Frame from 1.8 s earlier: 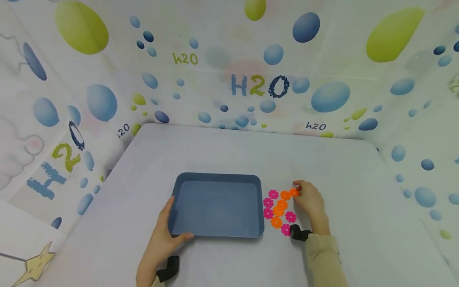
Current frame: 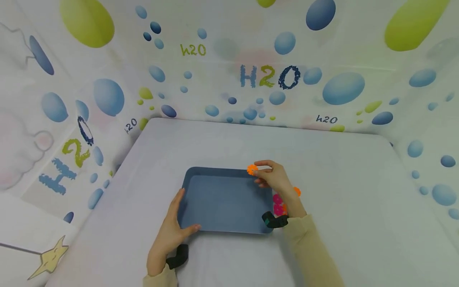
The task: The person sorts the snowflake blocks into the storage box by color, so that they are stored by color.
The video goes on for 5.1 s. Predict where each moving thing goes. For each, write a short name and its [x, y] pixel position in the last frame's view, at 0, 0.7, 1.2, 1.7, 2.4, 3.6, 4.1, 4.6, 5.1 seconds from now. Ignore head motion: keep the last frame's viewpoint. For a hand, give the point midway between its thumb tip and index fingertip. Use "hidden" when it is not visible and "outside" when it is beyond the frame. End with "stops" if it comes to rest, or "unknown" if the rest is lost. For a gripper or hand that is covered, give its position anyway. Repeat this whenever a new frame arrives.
orange snowflake block: [252, 170] [210, 179] [201, 181] stops
right hand: [250, 168] [207, 176] [198, 179] [197, 178] [225, 153] [292, 174] [292, 183] stops

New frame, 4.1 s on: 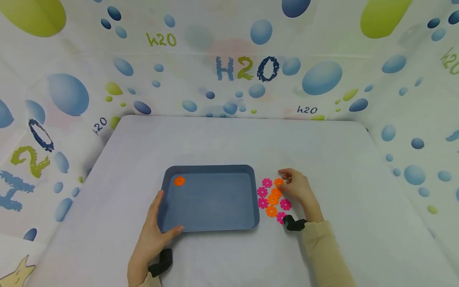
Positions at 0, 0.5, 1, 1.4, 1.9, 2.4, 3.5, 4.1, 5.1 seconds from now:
orange snowflake block: [279, 183] [281, 183] [282, 182] [282, 170] [265, 156] [234, 153] [197, 178] [195, 182] [195, 181]
right hand: [273, 179] [274, 183] [275, 181] [278, 167] [261, 154] [229, 152] [192, 176] [190, 182] [195, 172]

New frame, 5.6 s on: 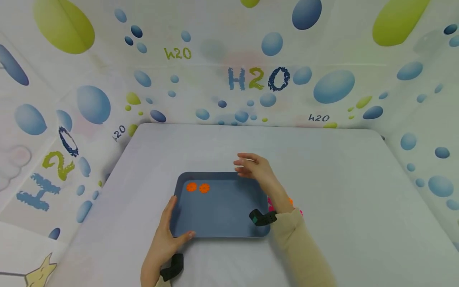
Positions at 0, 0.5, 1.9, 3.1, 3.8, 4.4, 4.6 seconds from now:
orange snowflake block: [284, 211] [284, 211] [285, 209] [288, 173] [263, 157] [236, 162] [232, 166]
right hand: [233, 157] [280, 160] [279, 207] [287, 171] [261, 155] [233, 160] [231, 164]

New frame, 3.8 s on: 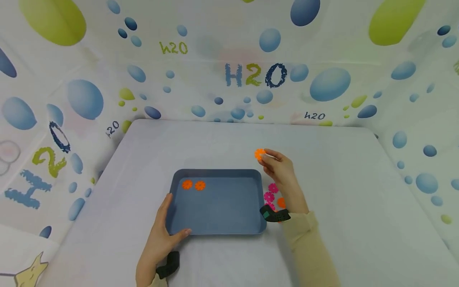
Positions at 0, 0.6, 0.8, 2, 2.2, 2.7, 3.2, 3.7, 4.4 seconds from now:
orange snowflake block: [260, 155] [233, 160] [229, 163] [214, 184] stops
right hand: [258, 153] [230, 158] [229, 162] [214, 181] [214, 181] [214, 181] [213, 176] [260, 165] [280, 195]

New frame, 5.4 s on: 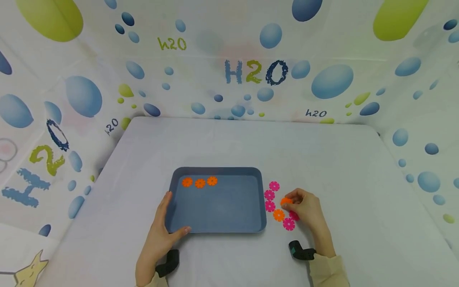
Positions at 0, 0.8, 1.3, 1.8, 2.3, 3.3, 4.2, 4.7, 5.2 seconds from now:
orange snowflake block: [286, 201] [294, 184] [287, 174] [265, 162] [246, 159] [224, 174] [226, 182] stops
right hand: [279, 202] [288, 180] [282, 171] [263, 160] [245, 157] [225, 173] [225, 181] [224, 178] [233, 167]

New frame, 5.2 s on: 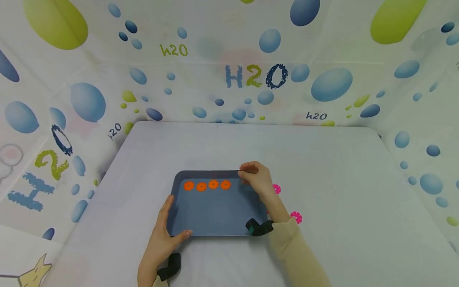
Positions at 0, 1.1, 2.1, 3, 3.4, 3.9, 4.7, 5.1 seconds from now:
orange snowflake block: [281, 217] [281, 217] [282, 215] [283, 213] [281, 208] [273, 192] [253, 170] [251, 165]
right hand: [234, 170] [273, 194] [275, 210] [274, 214] [276, 205] [268, 187] [249, 165] [248, 161]

